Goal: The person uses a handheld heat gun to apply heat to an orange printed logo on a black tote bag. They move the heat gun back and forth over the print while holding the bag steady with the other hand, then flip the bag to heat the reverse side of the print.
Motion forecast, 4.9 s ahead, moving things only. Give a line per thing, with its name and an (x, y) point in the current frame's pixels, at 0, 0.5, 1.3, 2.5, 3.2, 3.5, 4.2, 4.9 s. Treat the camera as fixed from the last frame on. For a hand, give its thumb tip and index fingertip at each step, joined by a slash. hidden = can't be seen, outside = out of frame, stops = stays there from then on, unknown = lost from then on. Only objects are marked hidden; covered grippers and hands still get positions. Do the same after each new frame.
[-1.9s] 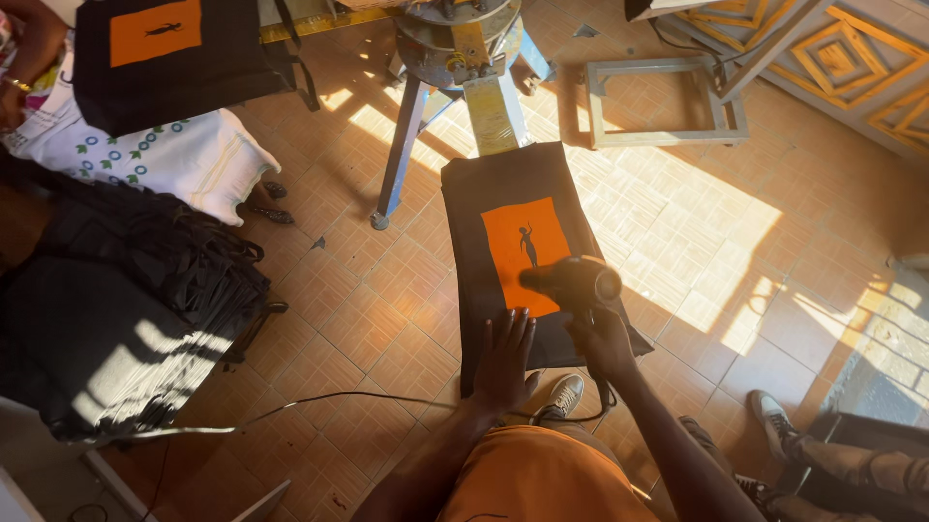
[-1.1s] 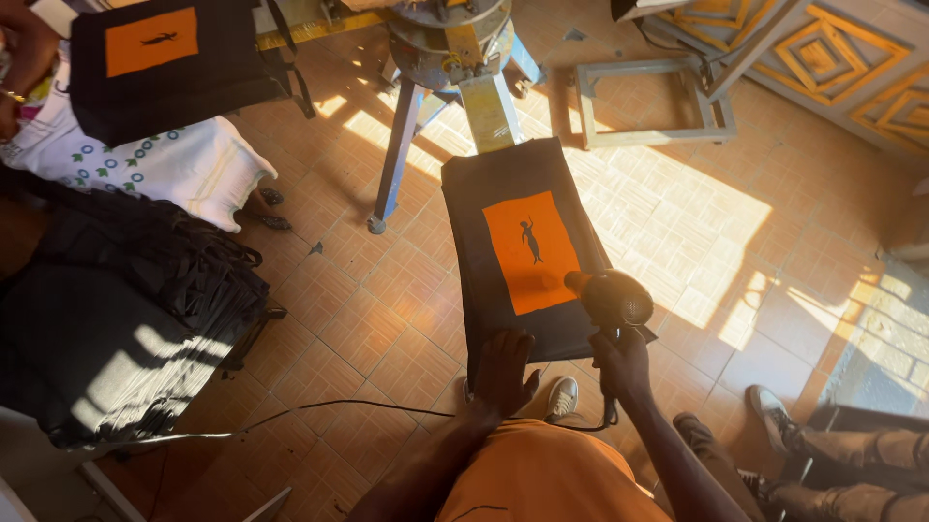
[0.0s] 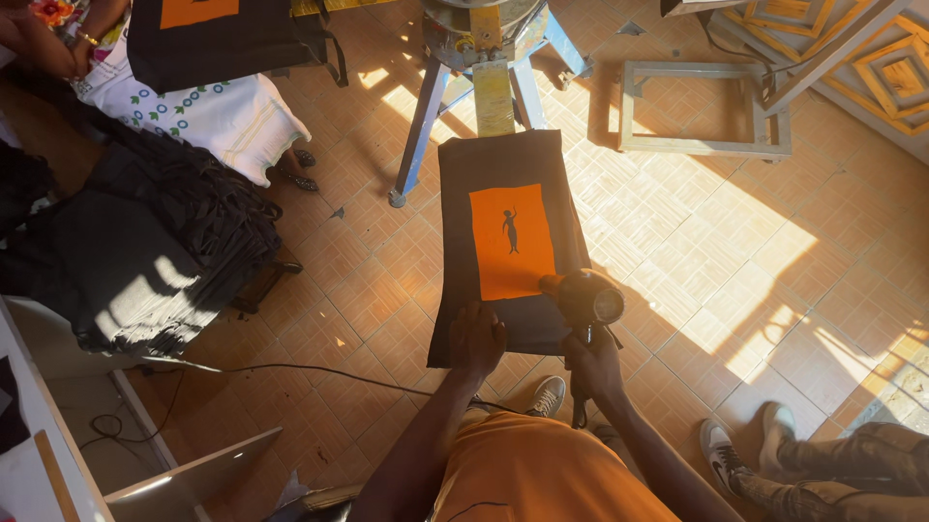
black handheld heat gun: (586, 300) (560, 236) (591, 272) (577, 291) (587, 294) (589, 305) (579, 308) (575, 313)
left hand: (499, 327)/(493, 329) (498, 327)/(491, 330) (497, 328)/(492, 325) (499, 333)/(495, 331) (506, 377)/(521, 320) (506, 369)/(508, 309) (506, 365)/(501, 305) (506, 358)/(489, 302)
right hand: (567, 340)/(567, 336) (540, 265)/(543, 255) (571, 316)/(579, 310) (557, 329)/(558, 329) (557, 323)/(555, 325) (558, 339)/(557, 328) (551, 345)/(546, 337) (549, 344)/(539, 335)

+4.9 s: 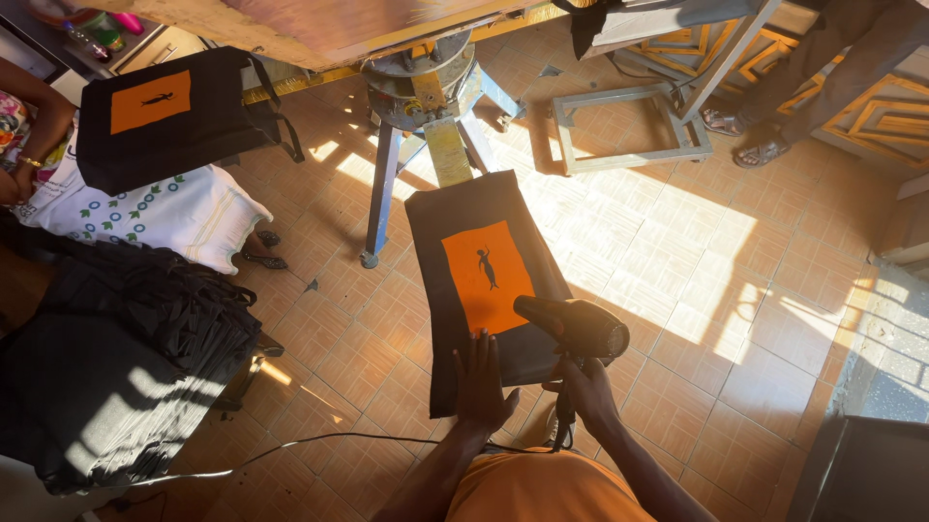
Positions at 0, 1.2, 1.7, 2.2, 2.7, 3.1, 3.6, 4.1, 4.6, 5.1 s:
black handheld heat gun: (581, 329) (643, 343) (615, 328) (547, 250) (531, 258) (590, 316) (580, 304) (564, 258) (532, 246) (568, 303)
black tote bag with orange print: (488, 277) (647, 187) (617, 33) stops
black tote bag with orange print: (157, 109) (223, 210) (527, 252) (464, 268) (458, 268) (480, 264) (498, 269) (489, 283) (493, 292) (494, 294)
black tote bag with orange print: hidden hidden (174, 133) (136, 135) stops
left hand: (520, 390)/(493, 338) (564, 363)/(543, 328) (555, 357)/(516, 311) (521, 371)/(500, 333) (531, 387)/(514, 336) (531, 364)/(501, 324) (528, 353)/(470, 315) (529, 380)/(526, 355) (524, 383)/(520, 363) (523, 383)/(517, 362)
right hand: (565, 364)/(552, 358) (605, 371)/(605, 360) (586, 360)/(584, 368) (535, 284)/(547, 270) (532, 293)/(537, 280) (567, 363)/(569, 367) (562, 340)/(566, 332) (549, 295)/(561, 279) (524, 285)/(528, 275) (561, 343)/(569, 339)

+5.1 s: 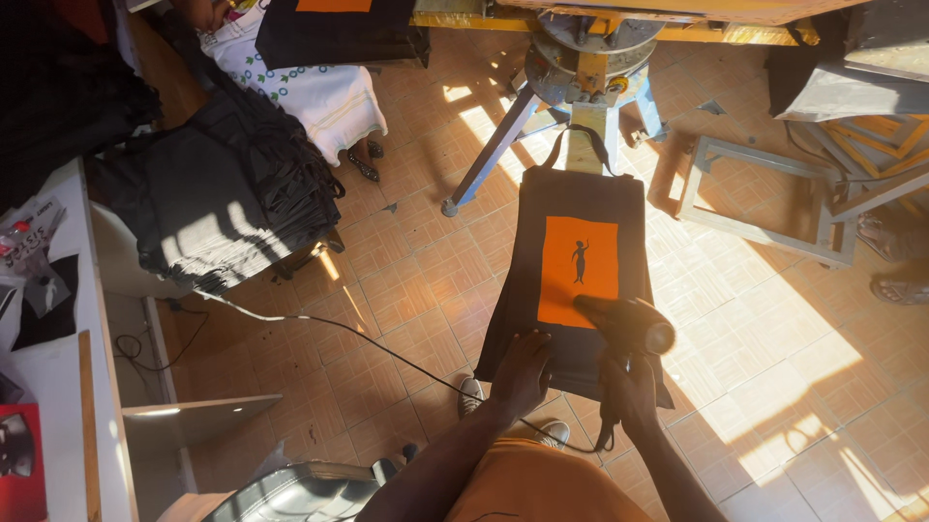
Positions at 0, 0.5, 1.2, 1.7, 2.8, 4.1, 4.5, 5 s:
black handheld heat gun: (629, 326) (636, 350) (623, 347) (629, 278) (645, 305) (627, 342) (622, 330) (673, 375)
black tote bag with orange print: (827, 87) (827, 87) (827, 87) (827, 87) (827, 87) (827, 87) (827, 87) outside
black tote bag with orange print: (579, 271) (577, 271) (576, 269) (574, 267) (577, 266) (577, 260) (569, 262) (474, 243)
black tote bag with orange print: (337, 22) (337, 22) (337, 22) (337, 22) (337, 22) (337, 22) (337, 22) outside
left hand: (546, 378)/(550, 356) (546, 379)/(543, 329) (538, 383)/(558, 346) (541, 380)/(552, 328) (590, 286)/(586, 237) (558, 363)/(561, 308) (558, 358)/(543, 304) (455, 288)/(414, 267)
right hand: (603, 359)/(612, 360) (596, 372)/(603, 360) (588, 365)/(583, 367) (590, 329)/(599, 304) (609, 326)/(621, 326) (594, 371)/(596, 367) (595, 365)/(594, 362) (643, 404)/(638, 400)

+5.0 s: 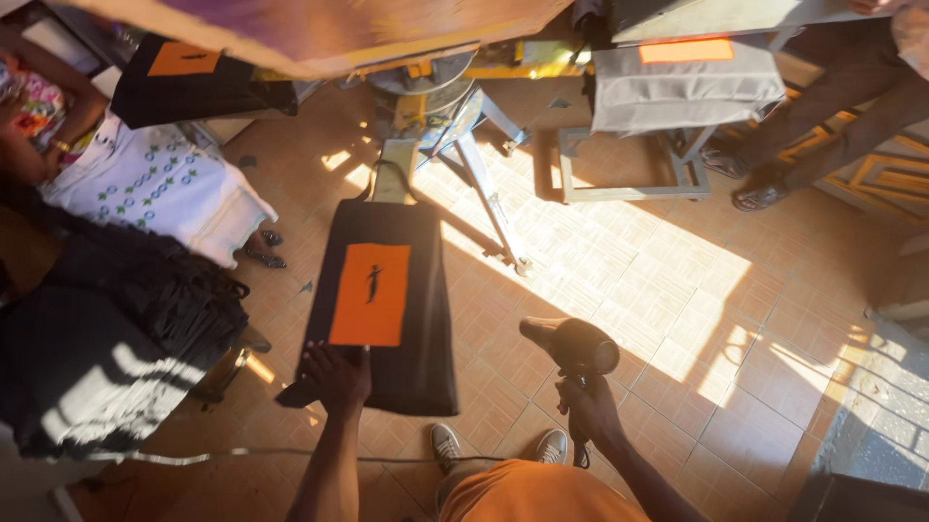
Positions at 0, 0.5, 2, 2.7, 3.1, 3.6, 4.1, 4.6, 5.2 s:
black handheld heat gun: (576, 348) (627, 376) (581, 359) (542, 332) (539, 321) (553, 305) (545, 286) (516, 228) (547, 314)
black tote bag with orange print: (685, 73) (684, 122) (524, 277) (509, 279) (500, 276) (501, 281) (504, 284) stops
black tote bag with orange print: (373, 296) (278, 275) (170, 132) stops
left hand: (369, 345)/(321, 340) (513, 360)/(484, 334) (539, 382)/(514, 331) (518, 392)/(501, 337) (535, 378)/(500, 332) (544, 359)/(503, 328) (531, 361)/(496, 322) (519, 353)/(492, 306) (514, 358)/(492, 313)
right hand: (560, 384)/(558, 382) (594, 399)/(588, 403) (561, 392)/(557, 392) (531, 363)/(530, 370) (561, 383)/(528, 352) (543, 340)/(545, 333) (532, 314)/(536, 313) (493, 250)/(508, 235) (525, 344)/(528, 347)

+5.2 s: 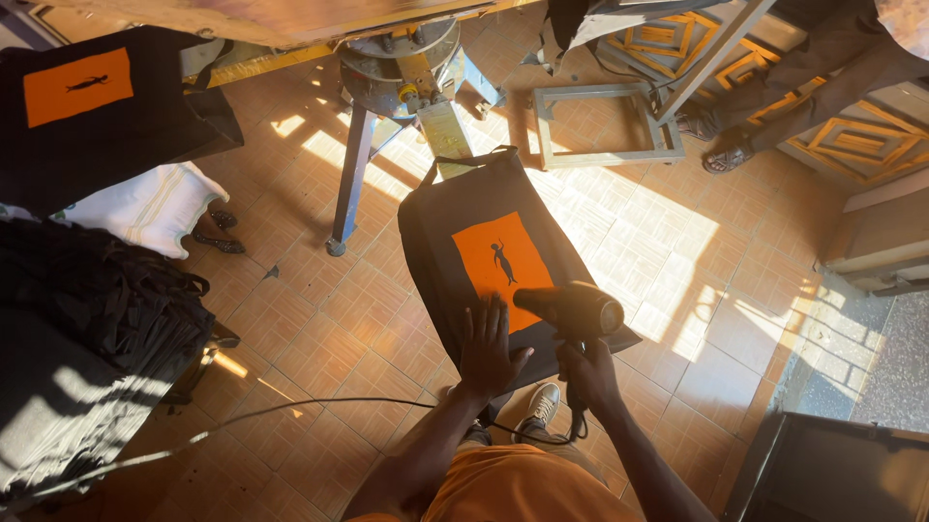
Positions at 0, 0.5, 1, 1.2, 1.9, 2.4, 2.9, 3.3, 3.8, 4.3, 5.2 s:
black handheld heat gun: (575, 310) (584, 331) (586, 327) (588, 331) (584, 324) (581, 318) (544, 277) (560, 310) (573, 293) (535, 258) (568, 276)
left hand: (534, 353)/(507, 307) (538, 380)/(529, 332) (536, 378)/(533, 361) (532, 368)/(521, 351) (534, 368)/(513, 333) (530, 370)/(511, 332) (528, 346)/(502, 304) (525, 339)/(496, 298) (532, 354)/(505, 310) (527, 319)/(498, 276) (552, 362)/(540, 323)
right hand: (555, 343)/(556, 345) (558, 364)/(557, 368) (571, 370)/(566, 361) (576, 373)/(570, 367) (571, 365)/(571, 362) (564, 357)/(561, 354) (536, 315)/(548, 328) (549, 351)/(551, 350) (553, 326)/(562, 333) (528, 295)/(532, 285) (544, 314)/(550, 310)

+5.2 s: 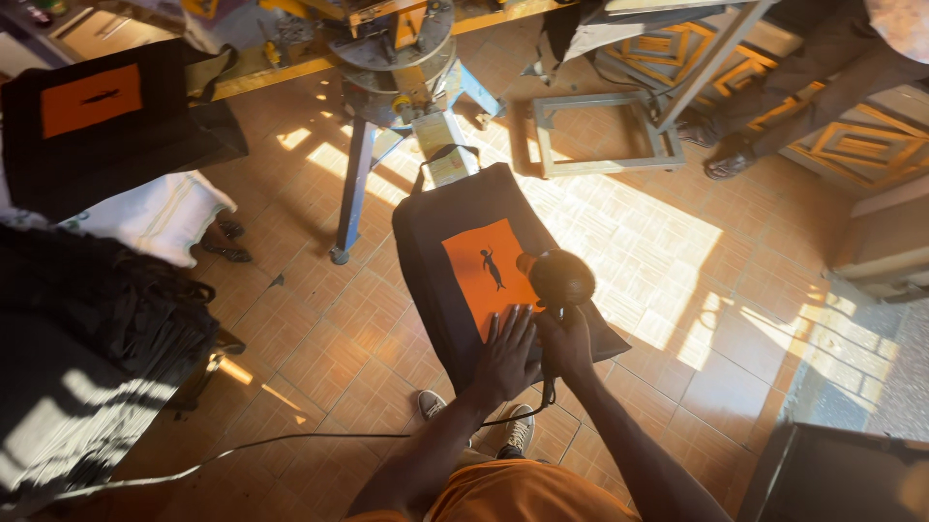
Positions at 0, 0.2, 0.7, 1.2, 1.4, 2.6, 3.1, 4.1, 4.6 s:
black handheld heat gun: (559, 280) (553, 300) (569, 336) (585, 346) (577, 345) (572, 370) (550, 336) (507, 282) (501, 282)
black tote bag with orange print: (492, 277) (490, 279) (484, 281) (483, 283) (481, 284) (483, 289) (478, 284) (472, 285) (468, 283)
left hand: (545, 366)/(534, 327) (540, 386)/(526, 338) (526, 400)/(510, 345) (518, 392)/(500, 342) (516, 389)/(498, 343) (513, 395)/(499, 350) (522, 368)/(485, 325) (491, 336)/(489, 315) (487, 339)/(459, 301)
right hand: (535, 317)/(542, 314) (542, 336)/(545, 328) (561, 374)/(557, 369) (577, 385)/(569, 384) (568, 382)/(564, 378) (564, 409)/(570, 396) (544, 372)/(539, 378) (490, 313)/(494, 309) (492, 318)/(499, 307)

